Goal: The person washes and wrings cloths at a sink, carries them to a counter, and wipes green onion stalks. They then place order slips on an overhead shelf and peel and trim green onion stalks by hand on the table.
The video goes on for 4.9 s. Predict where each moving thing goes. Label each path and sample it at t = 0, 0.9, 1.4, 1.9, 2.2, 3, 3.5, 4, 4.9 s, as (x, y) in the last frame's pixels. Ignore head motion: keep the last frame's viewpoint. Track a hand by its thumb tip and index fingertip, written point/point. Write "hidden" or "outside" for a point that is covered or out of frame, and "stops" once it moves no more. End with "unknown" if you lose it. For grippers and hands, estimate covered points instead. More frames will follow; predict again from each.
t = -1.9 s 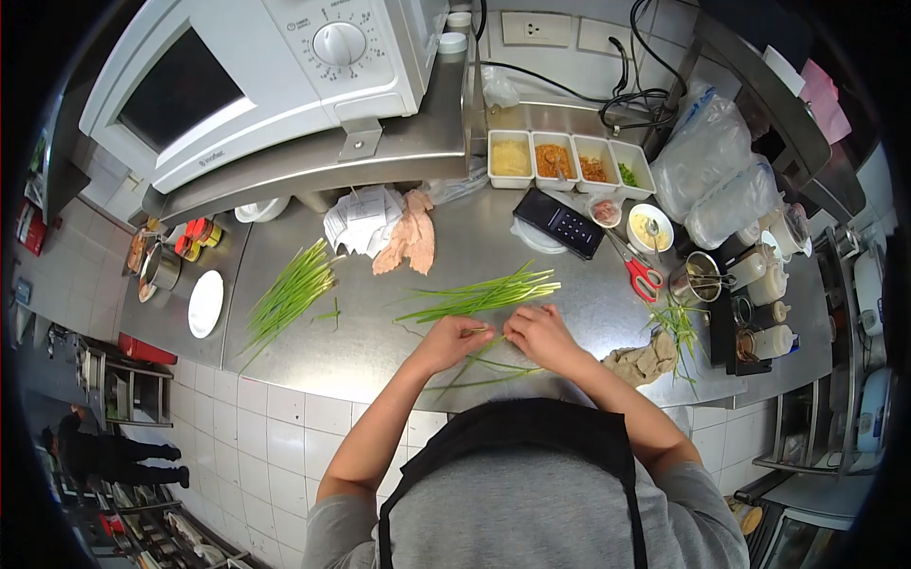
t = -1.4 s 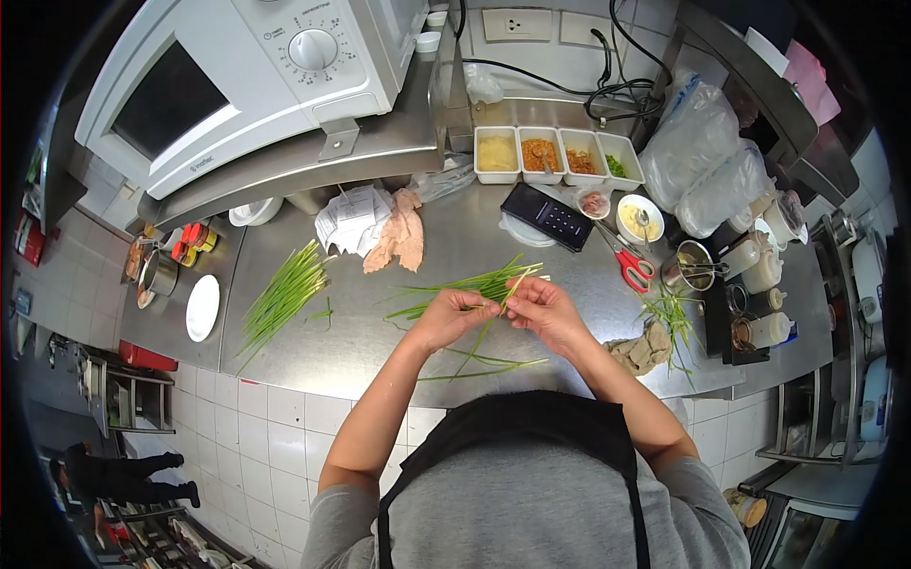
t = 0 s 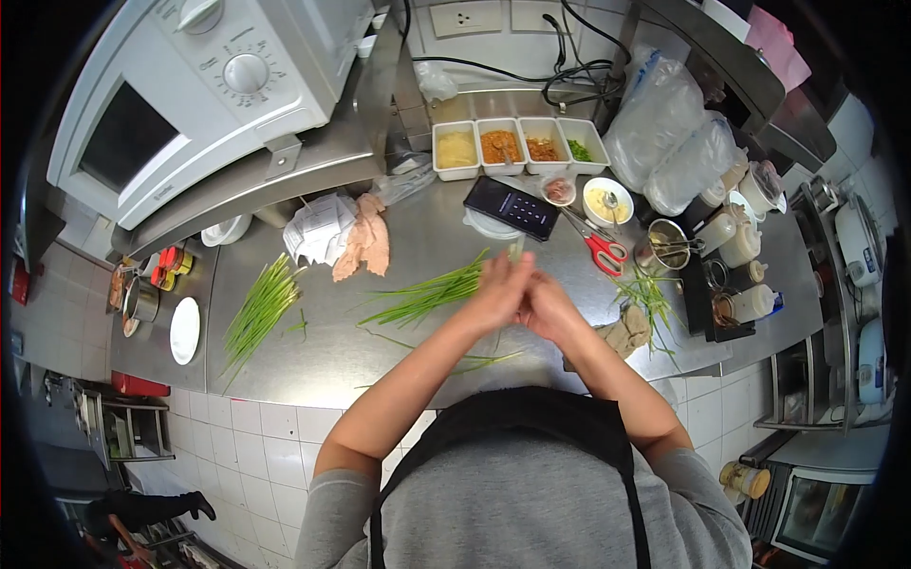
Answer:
beige cloth: (623, 333) (623, 333) (623, 333) (623, 333) (623, 333) (623, 333) (623, 333) (623, 333) (557, 338)
green onion stalk: (473, 367) (457, 367) (484, 309) (459, 295) (459, 278) hidden hidden hidden hidden
green onion stalk: hidden hidden hidden hidden hidden hidden hidden (263, 332) (298, 326)
left hand: (528, 256)/(510, 252) (492, 358)/(489, 348) (454, 331)/(460, 331) (402, 335)/(408, 334) (357, 308)/(364, 309) (429, 309)/(422, 278) (299, 286)/(296, 276) (276, 321)/(270, 315) (294, 285)/(301, 288)
right hand: (518, 266)/(504, 267) (537, 355)/(532, 344) (512, 275)/(506, 275) (471, 276)/(467, 267) (467, 267)/(461, 258) (552, 299)/(546, 283) (500, 333)/(494, 295) (522, 332)/(516, 303) (571, 336)/(574, 327)

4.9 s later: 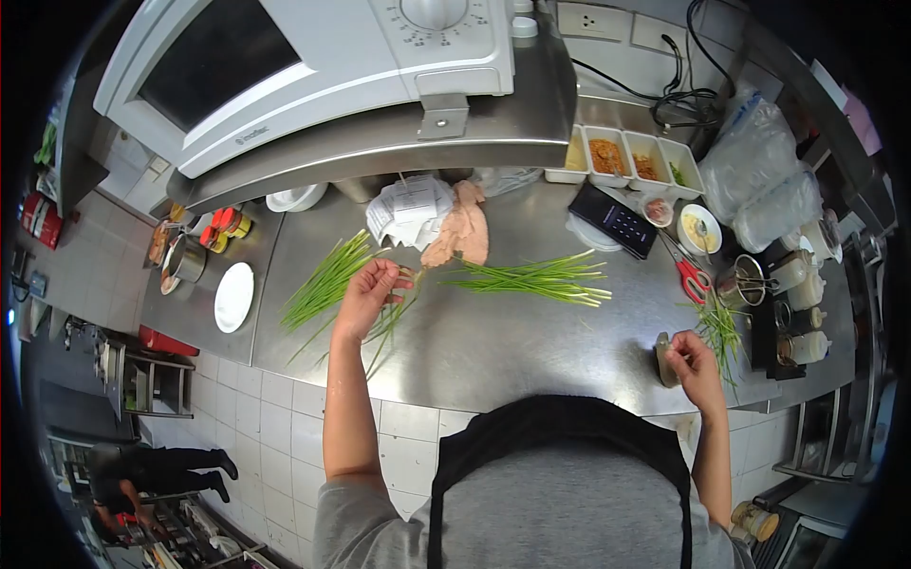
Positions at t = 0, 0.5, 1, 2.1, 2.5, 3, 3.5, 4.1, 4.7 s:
beige cloth: (666, 360) (694, 359) stops
green onion stalk: (390, 313) (506, 339) (544, 337) (547, 321) (550, 312) (559, 304) (574, 291) (571, 304) hidden
thin green onion leaf: hidden hidden (442, 328) (442, 328) (442, 328) (442, 328) (442, 328) (442, 328) (494, 338)
left hand: (393, 267)/(398, 271) (501, 286)/(507, 290) (545, 321)/(547, 310) (560, 322)/(563, 325) (540, 328)/(543, 325) (516, 331)/(525, 316) (535, 319)/(549, 325) (469, 285)/(480, 289) (483, 344)/(480, 334)
right hand: (668, 358)/(672, 350) (524, 332)/(520, 321) (564, 322)/(560, 315) (565, 311)/(562, 313) (573, 306)/(572, 306) (590, 298)/(589, 299) (612, 270)/(608, 272) (616, 315)/(616, 309) (573, 322)/(572, 316)

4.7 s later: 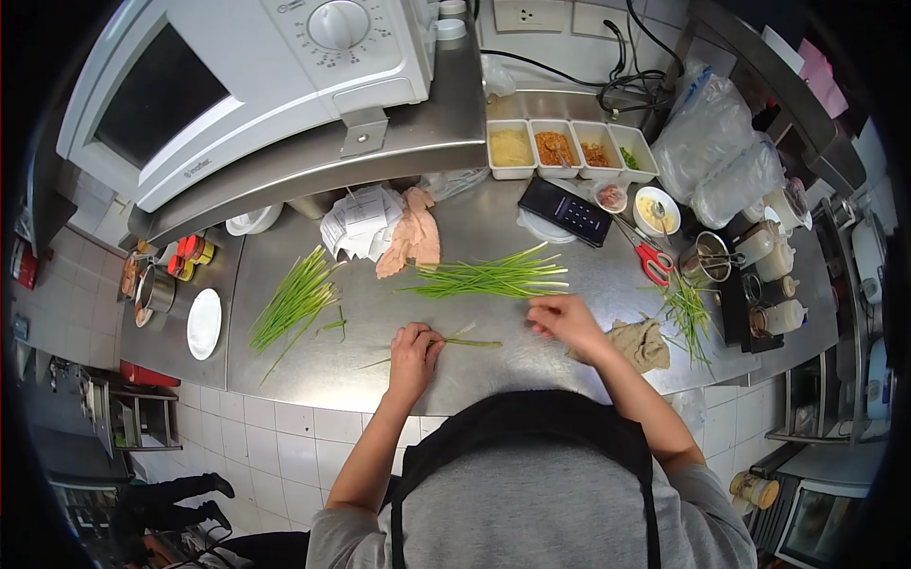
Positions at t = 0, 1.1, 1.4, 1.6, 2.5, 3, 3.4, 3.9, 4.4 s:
beige cloth: (639, 344) (604, 351) (614, 355) (605, 345) (610, 349) (611, 357) (616, 354) (614, 356) (560, 334)
green onion stalk: hidden hidden hidden hidden hidden hidden hidden (309, 295) (377, 288)
left hand: (442, 348)/(438, 339) (500, 297)/(502, 273) (316, 302)/(316, 291) (283, 303)/(282, 297) (318, 296)/(313, 286) (310, 295)/(308, 293) (293, 287)/(289, 283) (319, 294)/(314, 292) (381, 277)/(385, 267)
right hand: (528, 318)/(528, 312) (627, 352)/(637, 347) (628, 316)/(642, 326) (627, 307)/(637, 318) (649, 318)/(621, 315) (655, 325)/(628, 319) (647, 333)/(618, 328) (640, 331)/(610, 324) (561, 331)/(537, 311)

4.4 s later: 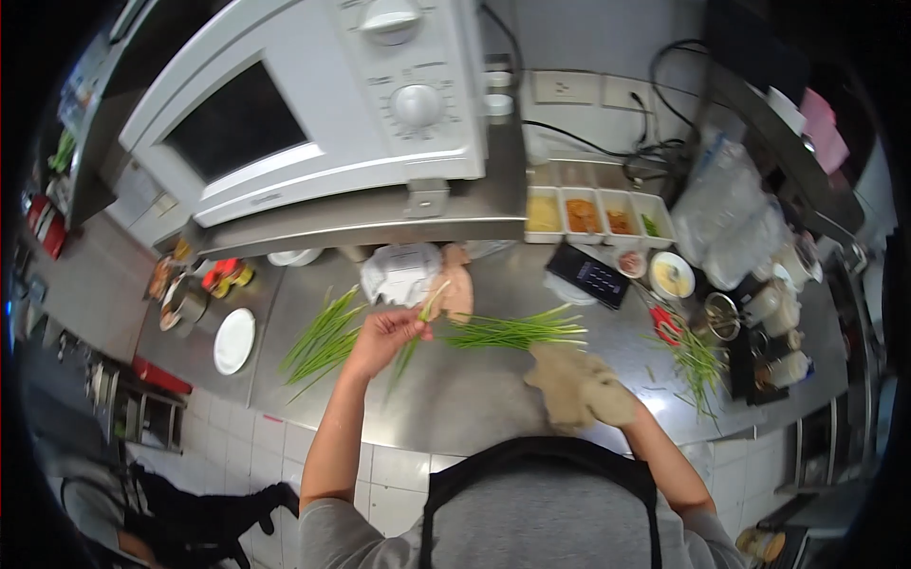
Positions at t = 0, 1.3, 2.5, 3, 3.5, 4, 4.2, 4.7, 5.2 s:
beige cloth: (576, 385) (592, 333) (591, 422) stops
green onion stalk: (417, 333) (546, 352) (558, 313) (494, 320) (522, 346) (511, 343) (514, 346) (464, 360) (496, 362)
left hand: (422, 323)/(426, 315) (555, 341)/(559, 342) (554, 307)/(562, 308) (498, 310)/(505, 317) (543, 338)/(530, 334) (532, 334)/(516, 330) (535, 336)/(518, 330) (467, 326)/(458, 321) (506, 340)/(509, 351)
right hand: (577, 383)/(557, 365) (579, 318)/(572, 308) (575, 320)/(576, 307) (611, 293)/(607, 294) (580, 324)/(571, 309) (571, 318)/(563, 318) (550, 322)/(549, 328) (558, 313)/(553, 315) (542, 334)/(546, 322)

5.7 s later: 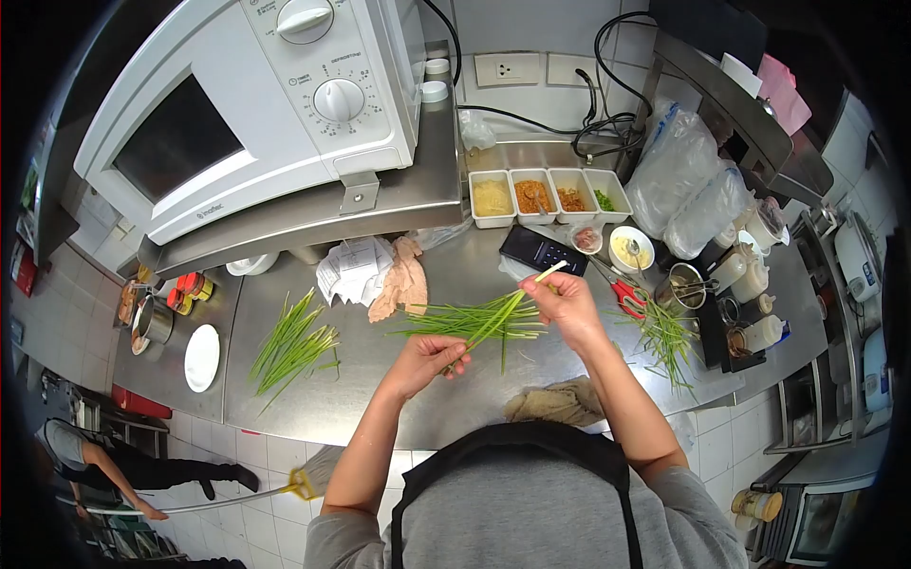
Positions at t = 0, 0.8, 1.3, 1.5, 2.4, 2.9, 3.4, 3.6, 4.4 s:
beige cloth: (555, 404) (555, 404) (555, 404) (555, 404) (555, 404) (555, 404) (527, 408) (545, 386) (506, 365)
bunch of trimmed green onions: (473, 320) (473, 320) (473, 320) (473, 320) (454, 306) (448, 316) stops
green onion stalk: hidden hidden hidden hidden hidden hidden (293, 364) (294, 362) (494, 367)
left hand: (463, 348)/(470, 350) (392, 325)/(400, 326) (495, 371)/(503, 359) (533, 376)/(540, 368) (459, 326)/(457, 295) (302, 335)/(302, 325) (313, 355)/(309, 351) (309, 350)/(305, 347) (499, 352)/(506, 350)
right hand: (526, 283)/(523, 289) (537, 285)/(527, 285) (528, 332)/(496, 353) (556, 343)/(535, 362) (522, 355)/(524, 349) (611, 347)/(609, 344) (563, 403)/(565, 395) (581, 366)/(583, 366) (512, 351)/(505, 340)

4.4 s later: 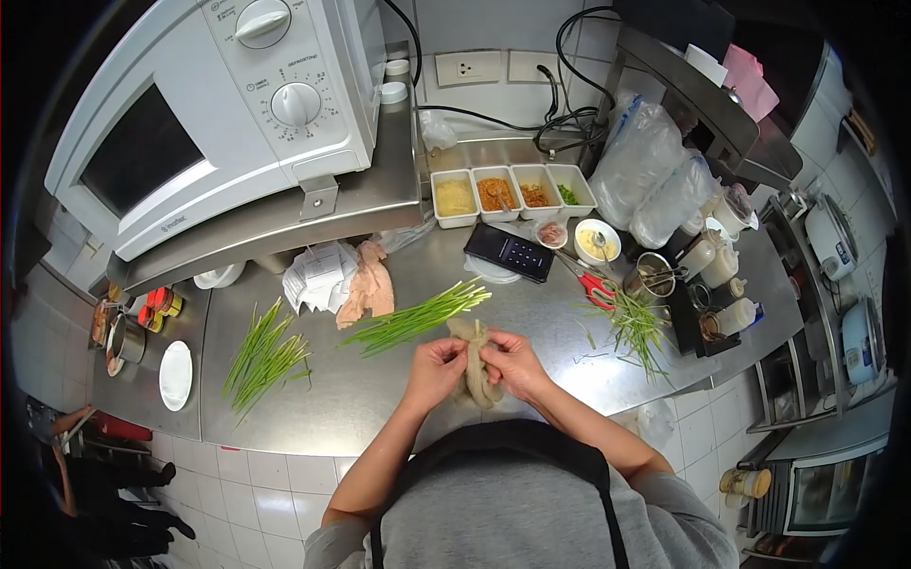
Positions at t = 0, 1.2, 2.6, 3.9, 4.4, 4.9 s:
beige cloth: (475, 364) (491, 379) stops
green onion stalk: (464, 367) (464, 359) (475, 339) (425, 329) hidden hidden
left hand: (468, 351)/(475, 349) (471, 338)/(477, 333) (463, 320)/(467, 315) (423, 343)/(431, 352) (424, 342)/(438, 335) (448, 346)/(459, 340)
right hand: (482, 349)/(473, 339) (479, 336)/(477, 328) (468, 329)/(468, 331) (423, 338)/(415, 331) (453, 320)/(453, 325) (440, 339)/(443, 342)

